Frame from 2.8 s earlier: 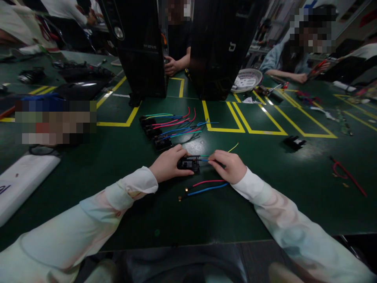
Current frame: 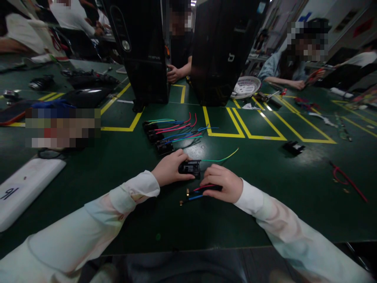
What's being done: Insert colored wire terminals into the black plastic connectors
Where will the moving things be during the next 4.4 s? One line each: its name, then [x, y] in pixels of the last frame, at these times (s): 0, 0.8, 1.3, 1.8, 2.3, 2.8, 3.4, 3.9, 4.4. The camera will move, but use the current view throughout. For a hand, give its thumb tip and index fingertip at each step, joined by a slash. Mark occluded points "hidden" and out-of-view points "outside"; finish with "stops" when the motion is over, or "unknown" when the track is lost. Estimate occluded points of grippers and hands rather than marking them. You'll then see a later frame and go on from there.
right hand: [204, 193]/[201, 186] [209, 163]/[207, 166] [210, 162]/[209, 166] [211, 161]/[208, 165] [210, 162]/[208, 167] [210, 163]/[208, 167] [210, 163]/[207, 166] [206, 161]/[204, 164] [207, 161]/[205, 164]

